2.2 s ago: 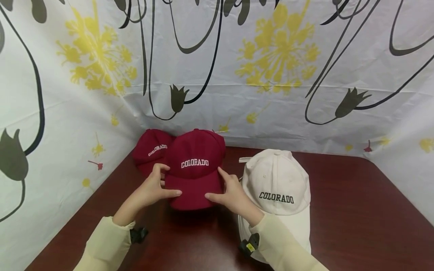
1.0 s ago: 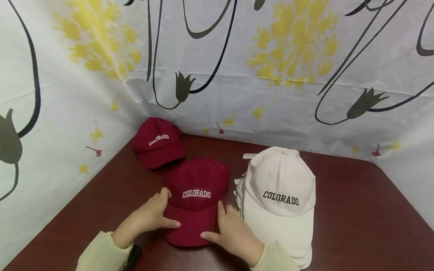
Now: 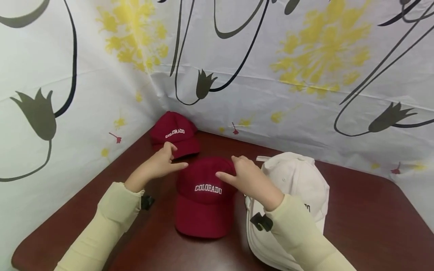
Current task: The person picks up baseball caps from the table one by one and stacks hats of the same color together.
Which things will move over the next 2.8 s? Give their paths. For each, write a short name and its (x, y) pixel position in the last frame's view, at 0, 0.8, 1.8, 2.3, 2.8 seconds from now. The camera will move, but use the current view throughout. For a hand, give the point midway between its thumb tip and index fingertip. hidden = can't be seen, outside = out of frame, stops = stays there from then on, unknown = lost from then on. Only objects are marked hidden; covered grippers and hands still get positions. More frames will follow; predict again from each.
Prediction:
left hand: (185, 158) (188, 149) (190, 143) (185, 140) (180, 143)
right hand: (229, 166) (223, 162) (216, 152) (211, 146) (213, 141)

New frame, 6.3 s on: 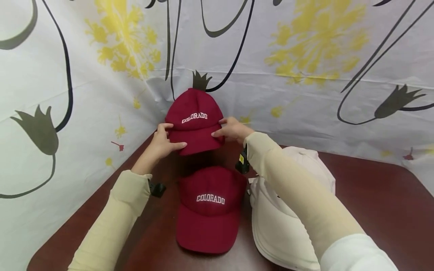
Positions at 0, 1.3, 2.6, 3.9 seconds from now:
red Colorado baseball cap: hidden (214, 149) (210, 193) (210, 202)

